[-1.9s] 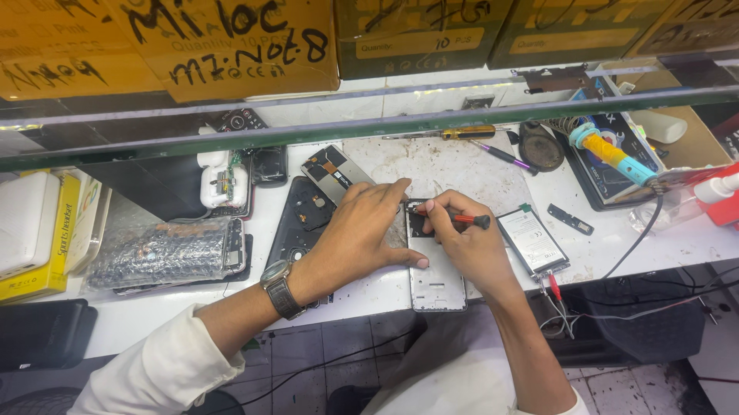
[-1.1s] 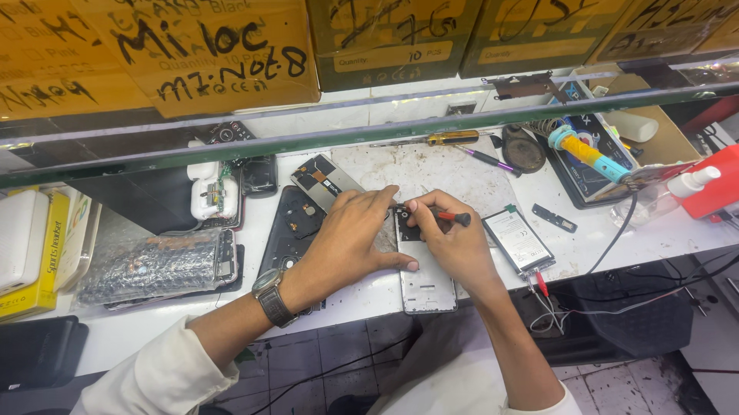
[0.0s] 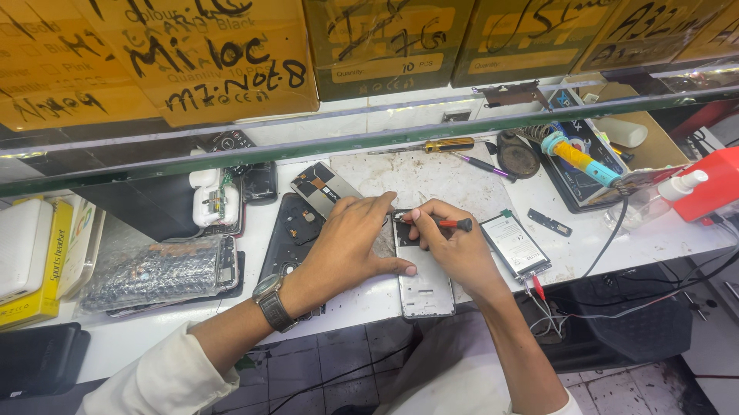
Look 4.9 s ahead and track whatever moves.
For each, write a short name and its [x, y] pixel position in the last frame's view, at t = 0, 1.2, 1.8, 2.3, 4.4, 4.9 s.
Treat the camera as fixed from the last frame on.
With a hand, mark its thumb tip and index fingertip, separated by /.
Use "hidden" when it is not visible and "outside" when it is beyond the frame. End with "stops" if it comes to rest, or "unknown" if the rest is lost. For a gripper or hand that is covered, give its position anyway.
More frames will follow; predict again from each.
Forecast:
left hand: [414, 278]/[391, 193] [416, 278]/[392, 193] [413, 279]/[390, 194] [391, 230]/[400, 206] unknown
right hand: [411, 215]/[401, 221] [413, 210]/[403, 211] [414, 207]/[402, 214] [428, 203]/[410, 213] [503, 181]/[490, 188] unknown

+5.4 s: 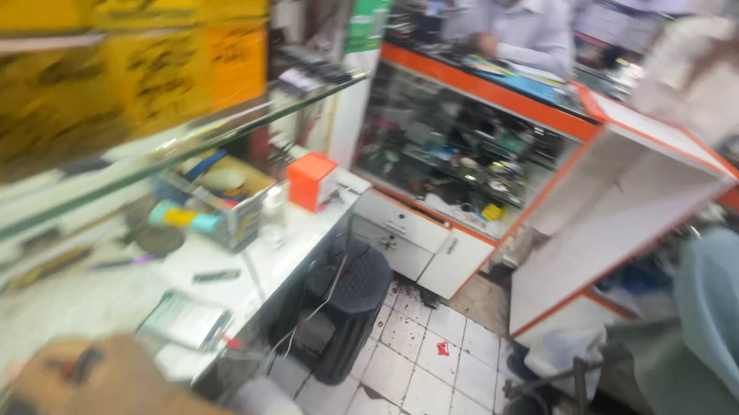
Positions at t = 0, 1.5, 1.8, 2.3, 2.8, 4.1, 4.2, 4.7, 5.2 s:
red precision screwdriver with black cap: [76, 369] [95, 384] [98, 379] [108, 374] [111, 369] [102, 377] stops
left hand: [26, 379]/[58, 334] outside/[10, 414] outside/[14, 412] outside/[19, 410] outside/[20, 408] [13, 413]/[22, 404] stops
right hand: [97, 341]/[96, 360] [44, 398]/[39, 399] [44, 395]/[37, 398] [58, 389]/[49, 397] [61, 380]/[54, 390] [49, 391]/[41, 395] [49, 389]/[45, 393] [49, 395]/[42, 395] [53, 399]/[44, 400]

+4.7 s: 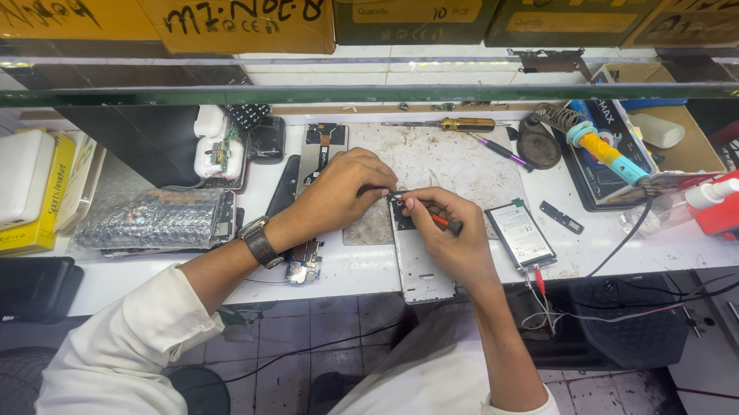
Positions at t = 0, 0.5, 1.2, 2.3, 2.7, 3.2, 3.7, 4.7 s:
left hand: [388, 194]/[392, 191] [387, 194]/[393, 191] [388, 194]/[394, 190] [358, 188]/[389, 188] stops

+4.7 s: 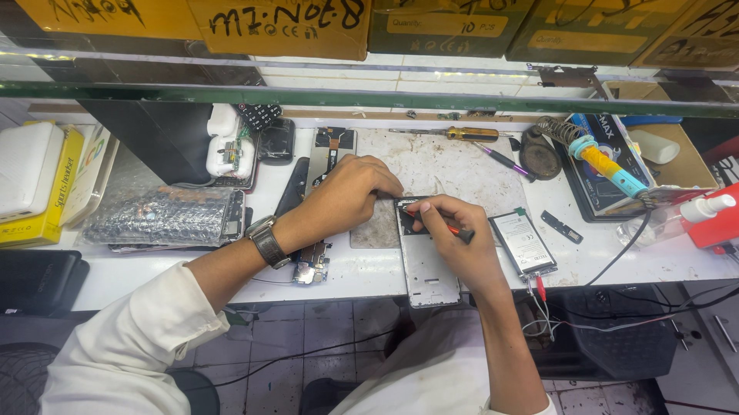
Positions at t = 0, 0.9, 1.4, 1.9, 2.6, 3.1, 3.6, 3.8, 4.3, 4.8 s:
red precision screwdriver with black cap: [446, 226] [455, 218] [450, 223] [450, 220] [450, 220] [448, 218] [472, 213] [459, 220] stops
left hand: [372, 191]/[401, 193] [391, 182]/[397, 167] [394, 199]/[399, 198] [395, 199]/[399, 199] [395, 200]/[404, 198] [395, 202]/[403, 199] [404, 201]/[403, 192] [407, 200]/[403, 196] [402, 198]/[397, 187] [389, 170]/[379, 160]
right hand: [422, 207]/[408, 210] [435, 197]/[421, 200] [424, 205]/[410, 213] [432, 197]/[416, 210] [430, 196]/[413, 210] [428, 194]/[414, 201] [468, 186]/[439, 195] [447, 192]/[426, 203] [441, 195]/[428, 199] [437, 196]/[421, 201]

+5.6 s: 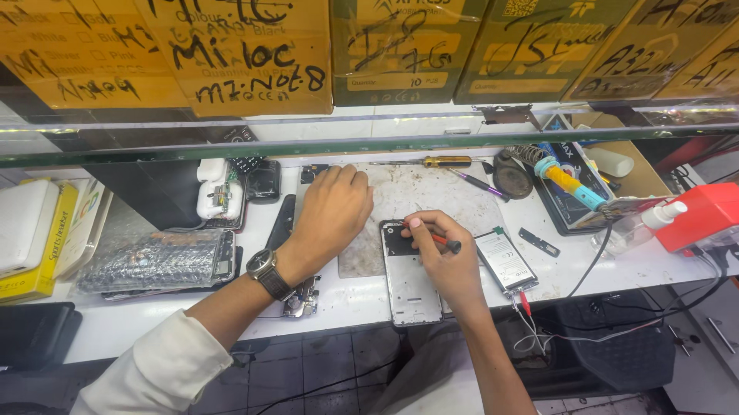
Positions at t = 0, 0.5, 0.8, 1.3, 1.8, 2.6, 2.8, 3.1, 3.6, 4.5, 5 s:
red precision screwdriver with black cap: [434, 236] [428, 242] [431, 240] [428, 245] [440, 261] [445, 272] [445, 270] [442, 264] [447, 273] [437, 263] [439, 266]
left hand: [367, 196]/[364, 189] [382, 227]/[383, 223] [384, 225]/[384, 221] [384, 225]/[386, 224] [385, 226]/[385, 223] [391, 238]/[383, 230] stops
right hand: [413, 223]/[406, 223] [406, 230]/[397, 229] [409, 229]/[397, 229] [405, 234]/[396, 231] [413, 248]/[402, 253] [418, 266]/[407, 274] [420, 265]/[411, 274] [420, 260]/[411, 266] [414, 276]/[405, 280] [411, 257]/[401, 261] [414, 261]/[404, 268]

